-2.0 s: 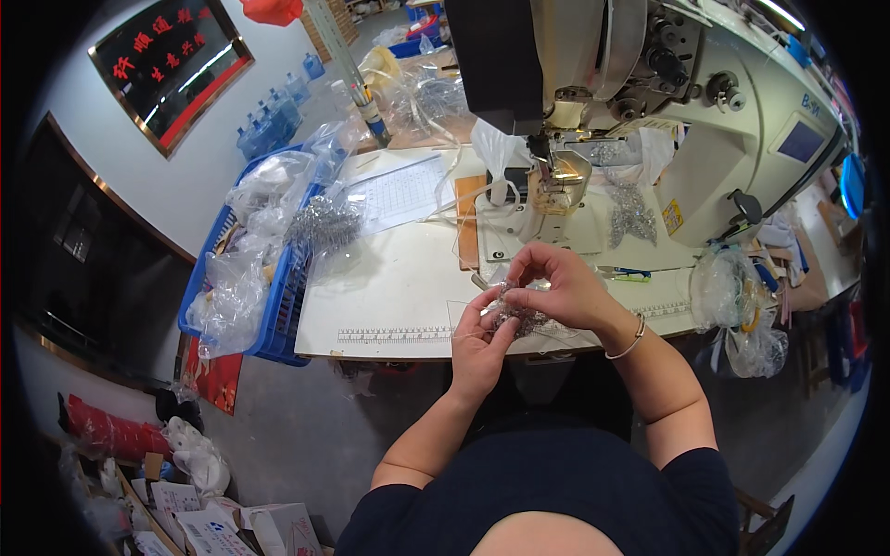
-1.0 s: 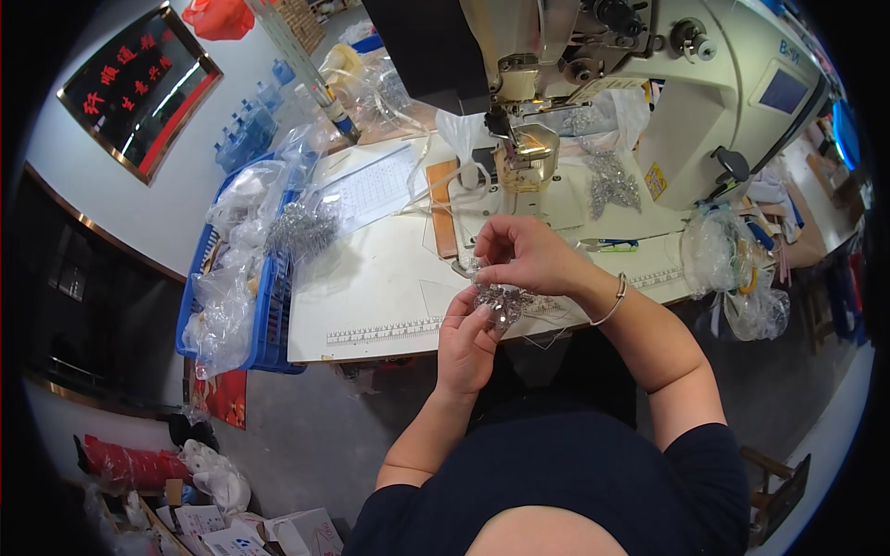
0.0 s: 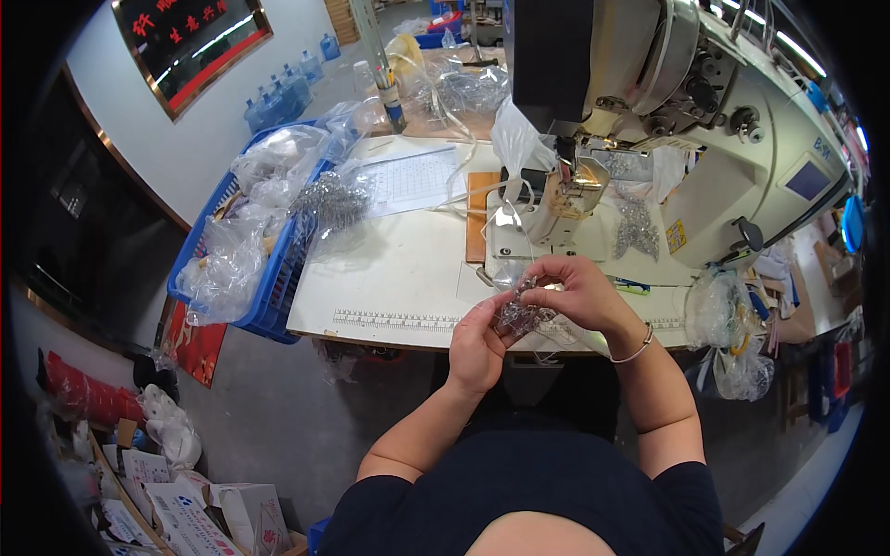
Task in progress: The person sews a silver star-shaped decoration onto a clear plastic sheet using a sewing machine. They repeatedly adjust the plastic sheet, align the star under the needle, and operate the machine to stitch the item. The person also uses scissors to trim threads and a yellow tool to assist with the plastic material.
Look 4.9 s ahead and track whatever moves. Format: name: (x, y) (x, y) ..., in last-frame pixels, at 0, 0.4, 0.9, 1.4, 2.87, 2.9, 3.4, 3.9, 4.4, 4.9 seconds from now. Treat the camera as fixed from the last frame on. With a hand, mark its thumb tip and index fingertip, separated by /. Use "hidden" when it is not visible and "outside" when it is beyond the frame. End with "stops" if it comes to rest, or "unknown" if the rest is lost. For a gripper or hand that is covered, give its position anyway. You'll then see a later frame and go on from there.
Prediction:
clear plastic piece with silver decoration: (519, 310) (521, 308) (515, 288) (527, 333) (555, 241) (556, 241) (568, 211) (564, 189) stops
left hand: (486, 302)/(512, 294) (497, 309)/(513, 295) (506, 300)/(502, 277) (514, 336)/(536, 317) (557, 276)/(557, 214) (563, 269)/(560, 207) (563, 195)/(555, 184) (550, 170)/(554, 158) (542, 167)/(549, 166) (542, 166)/(547, 158)
right hand: (527, 300)/(525, 288) (525, 299)/(528, 286) (564, 281)/(565, 243) (550, 335)/(541, 310) (575, 248)/(582, 246) (576, 240)/(583, 240) (589, 195)/(595, 206) (582, 168)/(586, 184) stops

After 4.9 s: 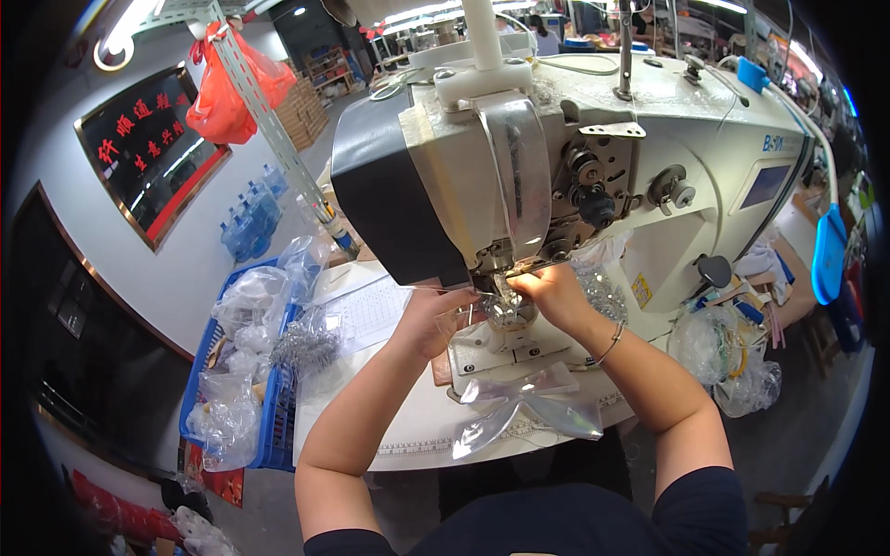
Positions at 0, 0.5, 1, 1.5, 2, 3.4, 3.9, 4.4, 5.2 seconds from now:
clear plastic piece with silver decoration: (501, 304) (500, 302) (488, 351) (492, 406) (486, 422) (504, 439) (510, 441) (509, 437) (326, 403)
blue and green thread snips: hidden hidden hidden (622, 353) (522, 411) (534, 426) (536, 424) (533, 424) (627, 369)
left hand: (473, 289)/(479, 274) (470, 288)/(479, 269) (482, 346)/(481, 331) (486, 413)/(476, 398) (475, 426)/(470, 411) (498, 456)/(508, 449) (508, 456)/(514, 448) (506, 454)/(512, 447) (307, 411)/(301, 393)
right hand: (513, 279)/(521, 289) (512, 280)/(514, 287) (554, 327)/(545, 299) (629, 361)/(623, 345) (534, 423)/(533, 399) (554, 434)/(549, 416) (554, 432)/(552, 415) (553, 431)/(550, 415) (621, 371)/(627, 345)

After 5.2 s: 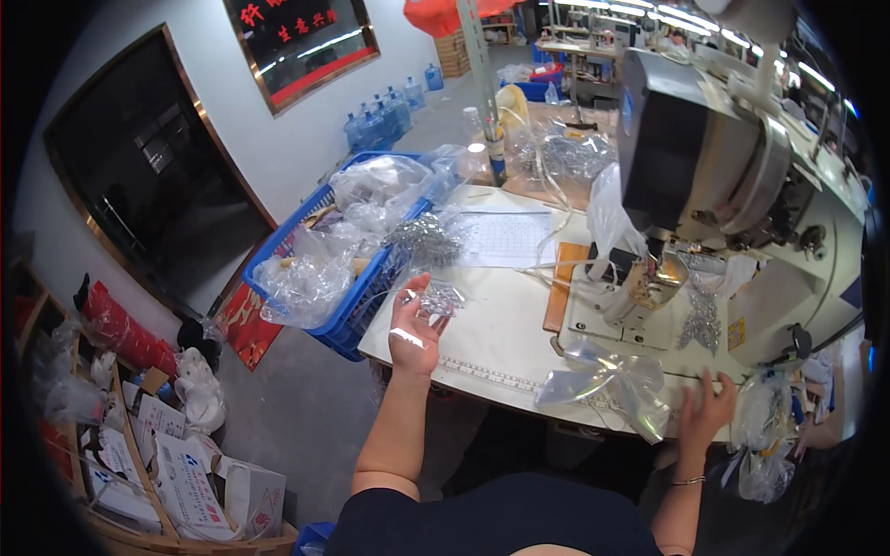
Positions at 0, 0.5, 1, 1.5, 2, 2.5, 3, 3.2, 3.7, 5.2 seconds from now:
clear plastic piece with silver decoration: (438, 299) (420, 258) (509, 180) (503, 180) hidden hidden hidden hidden hidden hidden
bundle of silver-decorated clear plastic pieces: (428, 240) (428, 240) (428, 240) (430, 242) (424, 250) (434, 251) (426, 250) (413, 249) (384, 264) (430, 339)
long white fabric strip: (547, 264) (547, 264) (547, 264) (547, 264) (547, 264) (547, 264) (547, 264) (547, 264) (547, 264) (517, 322)
left hand: (415, 299)/(417, 280) (398, 295)/(405, 270) (394, 248)/(390, 239) (427, 257)/(426, 249) (421, 222)/(411, 221) (414, 225)/(423, 239) (408, 240)/(420, 247) (392, 253)/(411, 250) (360, 293)/(391, 265) (429, 310)/(448, 285)
right hand: (693, 394)/(710, 371) (438, 246)/(429, 239) (523, 161)/(514, 163) (521, 163)/(510, 166) (422, 206)/(419, 218) (462, 223)/(454, 247) (447, 215)/(443, 242) (437, 216)/(432, 240) (375, 273)/(413, 231) (551, 318)/(553, 315)

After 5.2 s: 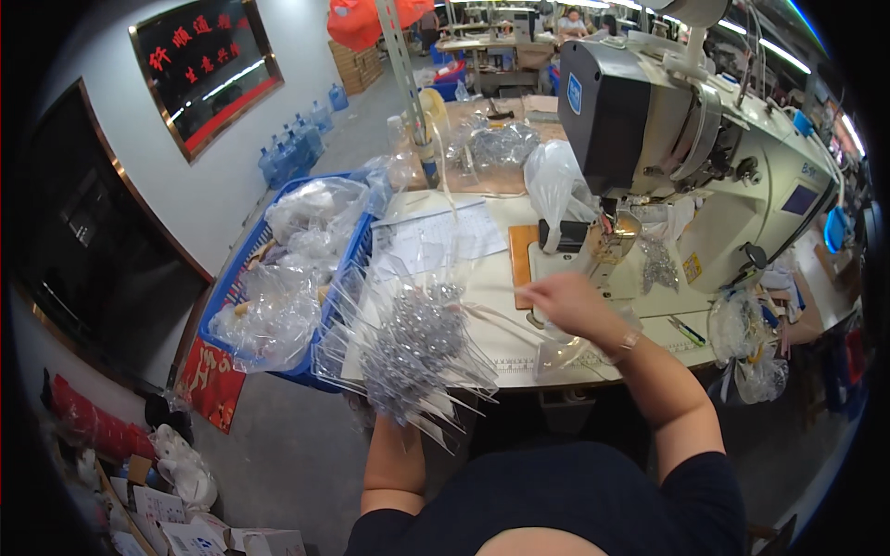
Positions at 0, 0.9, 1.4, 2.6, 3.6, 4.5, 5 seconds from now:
bundle of silver-decorated clear plastic pieces: (414, 347) (344, 339) (445, 326) (429, 339) (431, 333) (431, 340) (423, 348)
long white fabric strip: (494, 310) (459, 334) (472, 247) (445, 263) (416, 289) (416, 310) (405, 309)
left hand: (412, 317)/(420, 290) (356, 358)/(306, 317) (445, 320)/(451, 301) (406, 287)/(404, 272) (408, 299)/(406, 291) (398, 307)/(413, 309) (395, 296)/(400, 300)
right hand: (528, 296)/(527, 293) (520, 334)/(522, 329) (444, 316)/(443, 307) (416, 286)/(422, 287) (419, 292)/(422, 283) (424, 304)/(423, 297) (414, 315)/(410, 311)

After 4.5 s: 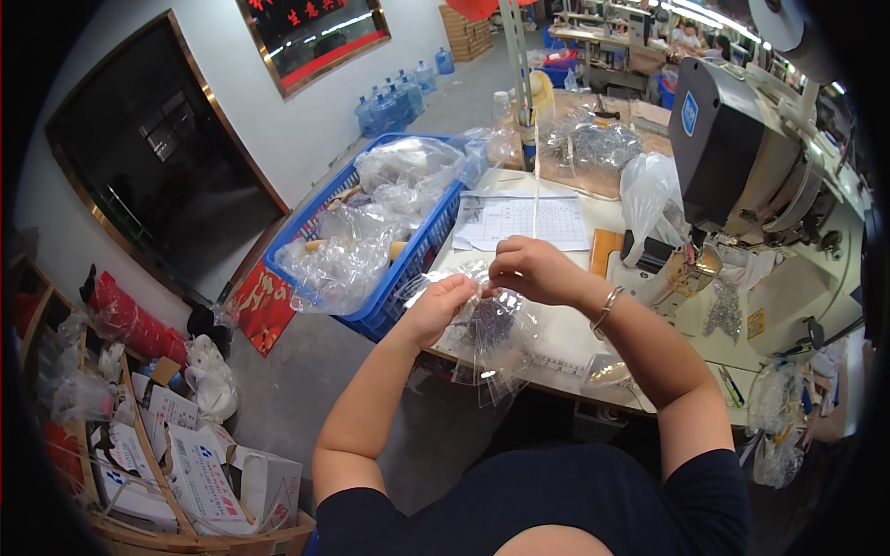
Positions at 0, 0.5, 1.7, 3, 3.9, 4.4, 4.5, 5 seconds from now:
blue and green thread snips: (731, 386) (731, 386) (731, 386) (487, 276) (690, 343) (714, 357) (720, 361) (718, 363)
bundle of silver-decorated clear plastic pieces: (494, 320) (484, 326) (482, 323) (465, 326) (471, 321) (480, 309) (475, 285) (501, 275)
long white fabric strip: (487, 286) (475, 284) (492, 293) (476, 245) (575, 183) hidden hidden hidden
left hand: (471, 279)/(484, 285) (470, 268)/(473, 273) (453, 302)/(450, 296) (489, 235)/(486, 232) (461, 315)/(437, 293) (448, 296)/(462, 277) (442, 281)/(466, 265) (471, 271)/(480, 267)
right hand: (497, 283)/(498, 276) (483, 291)/(481, 286) (539, 288)/(537, 283) (485, 282)/(486, 279) (698, 356)/(702, 345) (715, 384)/(723, 375) (731, 389)/(739, 383) (796, 431)/(798, 430)

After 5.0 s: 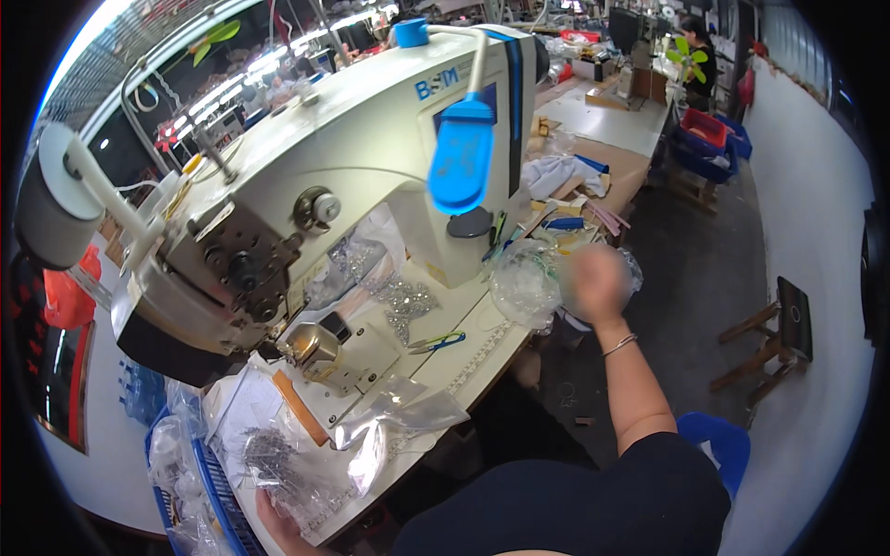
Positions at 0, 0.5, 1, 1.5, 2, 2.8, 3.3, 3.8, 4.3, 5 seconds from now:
bundle of silver-decorated clear plastic pieces: (278, 467) (267, 490) stops
crumpled clear plastic bag: (620, 275) (588, 294) (611, 280) (646, 258) (620, 279) (574, 307) (600, 291) stops
roll of pale yellow tape: hidden hidden hidden hidden hidden hidden hidden (574, 157) (504, 317) (377, 496)
left hand: (258, 491)/(261, 480) (355, 462)/(329, 445) (571, 362)/(582, 328) (594, 350)/(591, 310) (583, 351)/(582, 345) (588, 354)/(593, 323) (599, 296)/(606, 267) (587, 257)/(572, 233) (525, 356)/(506, 331) (384, 523)/(366, 510)
right hand: (581, 262)/(581, 259) (584, 325)/(578, 313) (648, 274)/(651, 264) (654, 269)/(661, 252) (621, 290)/(627, 277) (575, 299)/(579, 286) (557, 215)/(556, 214) (592, 153)/(592, 150) (526, 308)/(517, 299) (380, 537)/(340, 525)

